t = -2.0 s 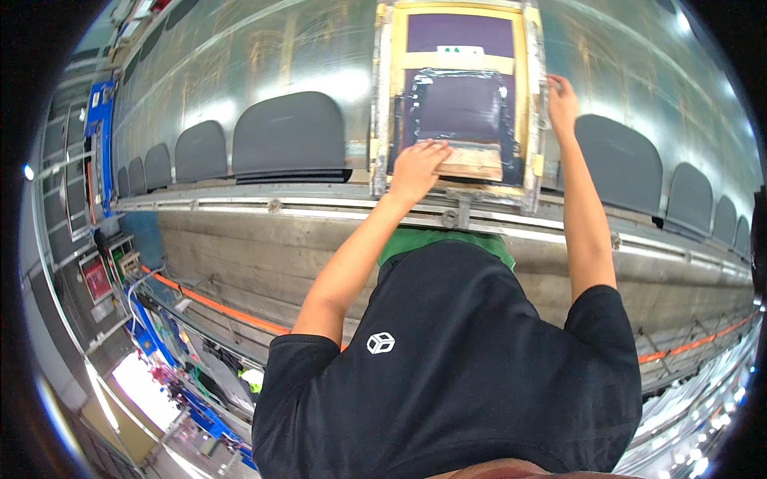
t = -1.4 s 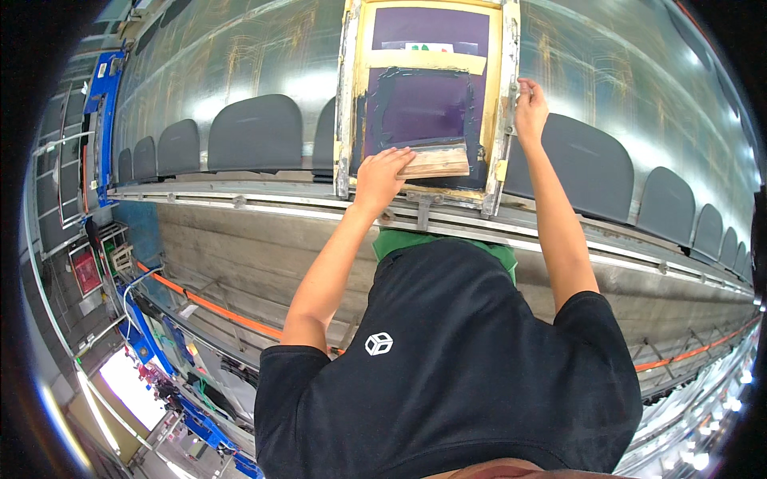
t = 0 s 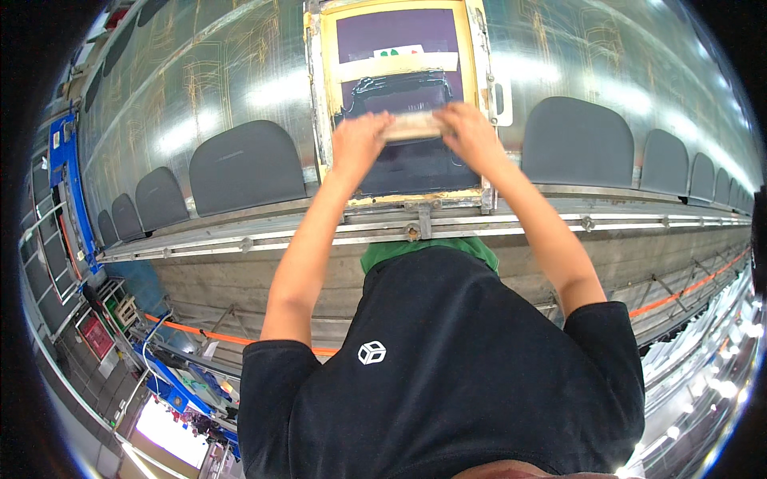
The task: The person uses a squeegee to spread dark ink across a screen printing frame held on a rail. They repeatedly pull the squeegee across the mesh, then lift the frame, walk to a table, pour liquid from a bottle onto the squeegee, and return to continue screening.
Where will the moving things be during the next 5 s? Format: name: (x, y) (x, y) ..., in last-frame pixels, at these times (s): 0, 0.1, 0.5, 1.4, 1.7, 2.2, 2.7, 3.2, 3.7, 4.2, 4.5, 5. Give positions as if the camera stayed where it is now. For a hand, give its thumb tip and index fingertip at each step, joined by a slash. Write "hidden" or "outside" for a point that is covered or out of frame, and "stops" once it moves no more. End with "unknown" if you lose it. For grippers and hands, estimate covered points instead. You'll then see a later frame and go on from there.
screen printing frame with purple mesh: (401, 96) (401, 96) (401, 96) (399, 95) (336, 101) (249, 129) (242, 134) (242, 134) (242, 134) (242, 134) (242, 134) (213, 142)
wooden squeegee: (410, 126) (408, 95) (411, 146) (414, 165) (358, 172) (262, 194) (252, 154) (255, 178) (258, 184) (256, 162) (262, 189) (232, 199)
left hand: (380, 135)/(391, 116) (378, 113)/(389, 97) (381, 153)/(392, 133) (383, 182)/(395, 155) (331, 194)/(334, 168) (250, 213)/(249, 192) (232, 170)/(237, 154) (236, 184)/(241, 168) (240, 187)/(245, 173) (238, 170)/(244, 156) (245, 200)/(247, 182) (222, 216)/(217, 196)
right hand: (447, 133)/(436, 111) (444, 111)/(433, 90) (445, 152)/(437, 131) (496, 59)/(497, 54) (430, 57)/(432, 52) (312, 85)/(316, 80) (268, 124)/(279, 97) (282, 180)/(271, 160) (282, 185)/(272, 167) (281, 165)/(272, 149) (301, 133)/(312, 112) (260, 94)/(264, 87)

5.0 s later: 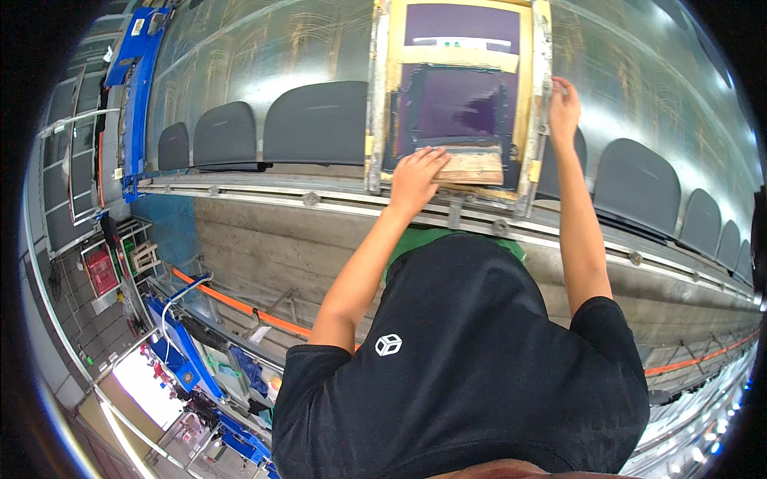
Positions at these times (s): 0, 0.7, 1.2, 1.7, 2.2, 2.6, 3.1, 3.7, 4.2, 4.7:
screen printing frame with purple mesh: (459, 91) (347, 96) (339, 93) (339, 93) (339, 93) (339, 93) (358, 92) (251, 102) (252, 108) (241, 108)
wooden squeegee: (466, 166) (340, 177) (343, 87) (342, 102) (345, 116) (353, 144) (352, 146) (250, 150) (243, 174) (242, 122)
left hand: (432, 180)/(447, 153) (317, 188)/(327, 167) (319, 100)/(331, 87) (320, 111)/(329, 96) (324, 118)/(331, 108) (330, 145)/(340, 136) (332, 153)/(341, 136) (238, 163)/(240, 146) (234, 180)/(235, 164) (230, 129)/(235, 117)
right hand: (555, 83)/(553, 79) (427, 72)/(428, 67) (359, 98)/(366, 77) (368, 116)/(364, 95) (372, 127)/(369, 107) (378, 157)/(375, 134) (438, 65)/(446, 62) (296, 74)/(303, 70) (294, 82)/(299, 78) (254, 128)/(253, 112)

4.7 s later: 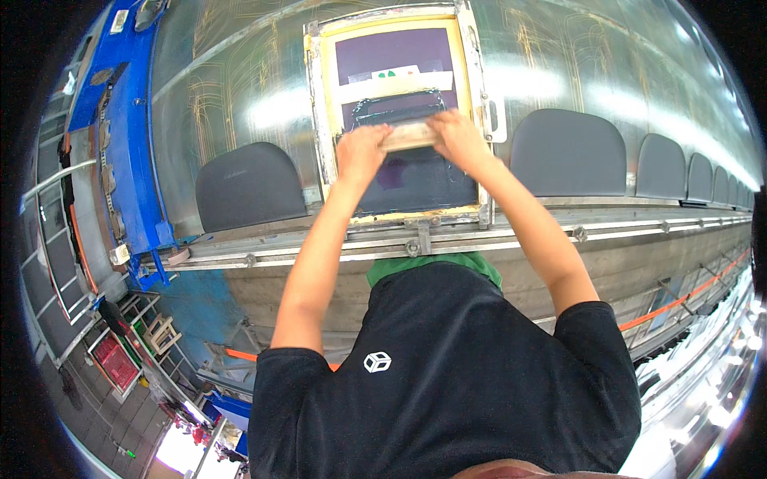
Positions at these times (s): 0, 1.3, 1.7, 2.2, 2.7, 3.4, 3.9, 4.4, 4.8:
screen printing frame with purple mesh: (400, 115) (400, 115) (405, 115) (296, 130) (257, 153) stops
wooden squeegee: (406, 137) (412, 168) (416, 182) (320, 195) (267, 221) (254, 167) (250, 159) (248, 152) (259, 201)
left hand: (380, 148)/(390, 129) (380, 173)/(393, 157) (386, 195)/(397, 171) (304, 218)/(303, 193) (254, 236)/(253, 217) (237, 180)/(242, 165) (234, 174)/(239, 159) (232, 165)/(236, 151) (241, 210)/(248, 195)
right hand: (435, 146)/(429, 122) (441, 181)/(435, 155) (491, 87)/(496, 80) (376, 85)/(380, 78) (312, 108)/(316, 103) (278, 174)/(273, 153) (272, 167)/(264, 149) (268, 160)/(261, 142) (281, 214)/(272, 193)

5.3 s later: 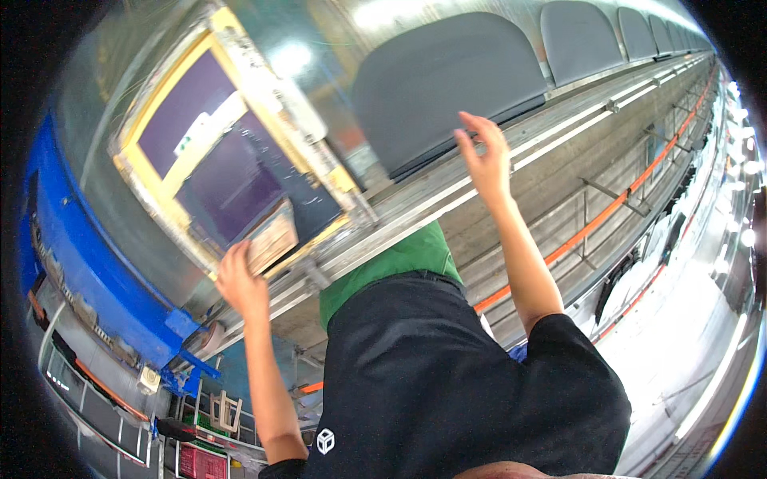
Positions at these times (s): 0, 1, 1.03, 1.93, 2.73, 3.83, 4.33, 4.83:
wooden squeegee: (268, 239) (239, 273) (239, 272) (226, 267) (229, 269) (231, 267) (223, 268) (230, 261)
left hand: (248, 276)/(245, 243) (233, 277)/(223, 263) (232, 277)/(223, 263) (221, 276)/(215, 262) (227, 277)/(218, 262) (229, 276)/(221, 258) (219, 272)/(215, 262) (221, 276)/(218, 259)
right hand: (459, 133)/(464, 115) (485, 165)/(485, 155) (485, 166)/(484, 155) (476, 170)/(477, 160) (493, 17)/(464, 41) unknown

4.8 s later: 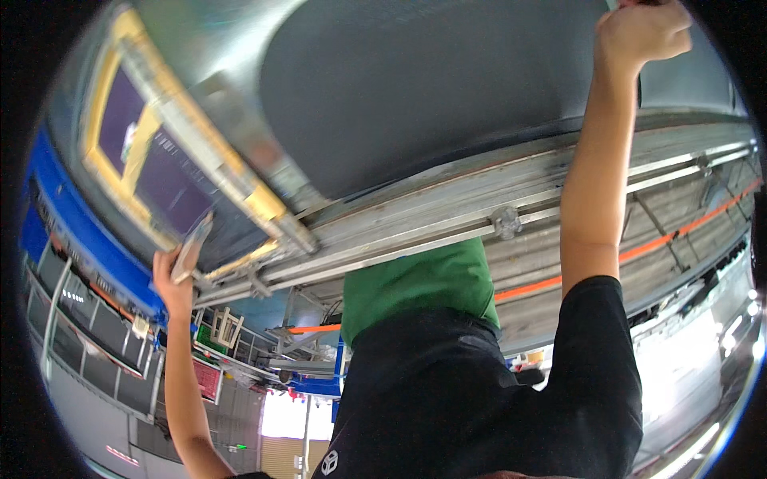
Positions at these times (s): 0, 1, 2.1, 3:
screen printing frame with purple mesh: (177, 174) (176, 162) (167, 164) (162, 382)
wooden squeegee: (191, 250) (221, 212) (234, 240) (160, 361)
left hand: (183, 265)/(179, 250) (217, 233)/(207, 208) (225, 250)/(215, 241) (168, 374)/(163, 342)

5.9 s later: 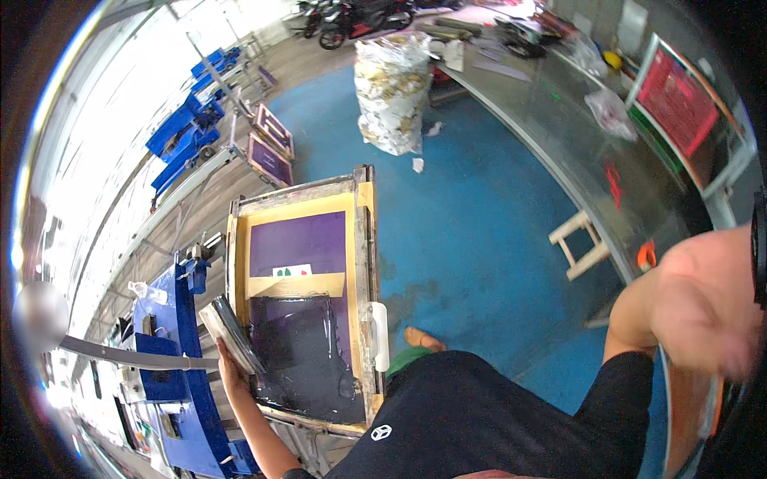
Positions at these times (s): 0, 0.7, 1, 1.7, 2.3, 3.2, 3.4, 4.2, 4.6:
screen printing frame with purple mesh: (303, 305) (306, 287) (331, 270) (350, 293) (378, 301) (349, 305) (361, 309) (343, 303) (341, 298)
wooden squeegee: (232, 336) (264, 344) (296, 340) (424, 359) (437, 296) (408, 303) (408, 301) (390, 282) (382, 297)
clear plastic water bottle: (147, 291) (147, 291) (147, 291) (147, 291) (147, 291) (147, 291) (147, 291) (158, 257) (236, 179)
left hand: (216, 338)/(235, 335) (250, 346)/(261, 343) (265, 350)/(282, 349) (425, 369)/(431, 366) (442, 296)/(448, 298) (413, 303)/(414, 303) (414, 298)/(417, 298) (388, 276)/(398, 279) (380, 282)/(387, 290)
right hand: (725, 308)/(747, 273) (505, 250)/(509, 251) (439, 178)/(435, 176) (358, 196)/(368, 219) (335, 276)/(344, 278) (304, 283)/(295, 293) (194, 302)/(190, 309) (158, 282)/(153, 285) (250, 195)/(234, 202)

